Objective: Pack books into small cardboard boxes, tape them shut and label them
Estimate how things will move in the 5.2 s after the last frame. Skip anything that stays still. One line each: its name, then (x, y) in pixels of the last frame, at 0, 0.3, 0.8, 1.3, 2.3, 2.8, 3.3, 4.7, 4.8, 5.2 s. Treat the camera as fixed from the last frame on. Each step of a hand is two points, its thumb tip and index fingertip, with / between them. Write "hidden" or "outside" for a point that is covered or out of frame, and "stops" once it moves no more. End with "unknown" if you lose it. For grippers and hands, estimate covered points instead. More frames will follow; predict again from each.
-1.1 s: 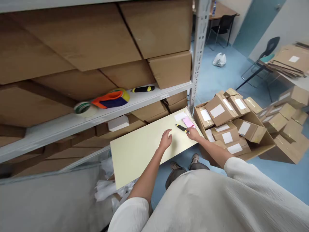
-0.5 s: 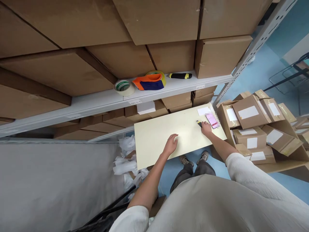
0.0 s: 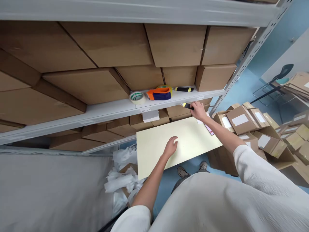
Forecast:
black and yellow utility knife: (187, 106) (182, 96) (182, 95) (186, 94) stops
black book with 365 on the cover: hidden hidden hidden hidden outside outside outside outside outside (115, 229)
left hand: (176, 141)/(178, 138) (171, 143)/(174, 139) (166, 145)/(169, 142) (168, 147)/(170, 142) outside outside outside outside outside outside
right hand: (192, 110)/(190, 107) (187, 99)/(184, 96) (187, 100)/(183, 95) (186, 121)/(182, 119) (152, 210)/(147, 216) outside outside outside outside (125, 208)/(120, 204)

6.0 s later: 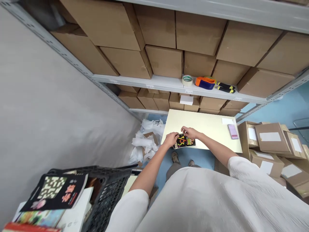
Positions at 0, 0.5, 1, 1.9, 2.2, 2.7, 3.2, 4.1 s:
black book with 365 on the cover: (183, 140) (178, 122) (178, 118) (174, 118) (175, 116) (172, 119) (173, 123) (175, 121)
left hand: (178, 135)/(180, 134) (173, 122)/(171, 125) (174, 120)/(172, 122) (170, 115)/(170, 116) (170, 115)/(167, 115) (170, 119)/(167, 118) (170, 121)/(168, 120) (169, 136)/(172, 130)
right hand: (186, 134)/(180, 132) (183, 125)/(187, 121) (181, 120)/(182, 123) (179, 120)/(181, 120) (179, 120)/(181, 118) (172, 125)/(173, 121) (177, 126)/(178, 128) (178, 134)/(178, 129)

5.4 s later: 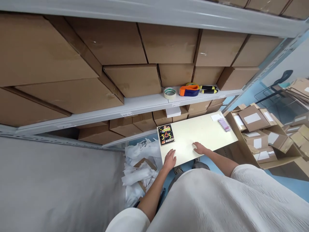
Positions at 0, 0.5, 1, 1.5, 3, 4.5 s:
black and yellow utility knife: (209, 92) (209, 92) (210, 92) (216, 122) (219, 131) (219, 131)
orange and blue tape dispenser: (190, 90) (190, 90) (190, 90) (190, 90) (188, 90) (210, 130)
left hand: (174, 157)/(175, 150) (182, 153)/(183, 149) (188, 152)/(189, 148) (194, 150)/(194, 146) (182, 158)/(183, 154) (183, 160)/(185, 156)
right hand: (194, 149)/(192, 143) (210, 97)/(210, 91) (212, 96)/(210, 93) (217, 127)/(216, 123) (194, 94)/(191, 90) (209, 135)/(209, 131)

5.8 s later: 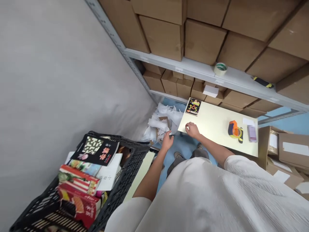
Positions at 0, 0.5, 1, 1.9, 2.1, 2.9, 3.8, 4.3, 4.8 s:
white foam wrapping sheet: (158, 124) (158, 124) (158, 124) (158, 126) (158, 123) (163, 113) (198, 127) stops
left hand: (172, 136)/(172, 131) (161, 134)/(160, 129) (161, 133)/(160, 130) (162, 131)/(161, 129) (160, 128)/(159, 127) (164, 114)/(164, 114) (193, 127)/(194, 122) (192, 132)/(193, 124) (189, 124)/(189, 118)
right hand: (186, 128)/(185, 127) (169, 122)/(168, 123) (168, 121)/(167, 122) (159, 124)/(160, 125) (156, 117)/(156, 117) (162, 102)/(163, 102) (209, 122)/(207, 120) (205, 129)/(206, 123) (202, 124)/(202, 120)

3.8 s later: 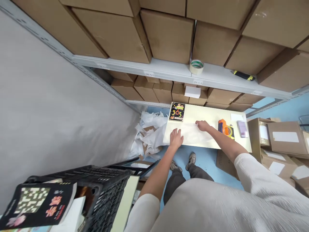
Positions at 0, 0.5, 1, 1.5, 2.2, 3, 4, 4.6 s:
black book with 365 on the cover: (177, 111) (177, 111) (177, 111) (176, 112) (182, 108) (194, 120) (193, 128) (193, 128)
left hand: (181, 136)/(181, 130) (182, 141)/(181, 131) (176, 132)/(175, 125) (176, 131)/(175, 122) (179, 136)/(177, 127) (180, 132)/(178, 122) (188, 136)/(188, 128) (188, 140)/(189, 130)
right hand: (198, 126)/(195, 124) (195, 135)/(195, 127) (190, 129)/(190, 125) (181, 118)/(183, 117) (187, 114)/(189, 114) (200, 126)/(201, 127) (203, 134)/(204, 133) (199, 131)/(199, 127)

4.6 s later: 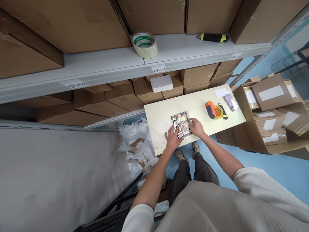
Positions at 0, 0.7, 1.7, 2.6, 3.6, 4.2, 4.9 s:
black and yellow utility knife: (223, 111) (223, 111) (223, 111) (223, 111) (223, 111) (222, 108) (194, 119)
black book with 365 on the cover: (182, 124) (181, 124) (186, 119) (179, 123) (189, 117) stops
white foam wrapping sheet: (172, 130) (171, 130) (173, 125) (170, 128) (175, 123) stops
right hand: (190, 124)/(189, 120) (189, 126)/(188, 122) (187, 121)/(190, 118) (186, 123)/(187, 120) (215, 116)/(214, 113) (223, 113)/(224, 109) (196, 123)/(193, 119)

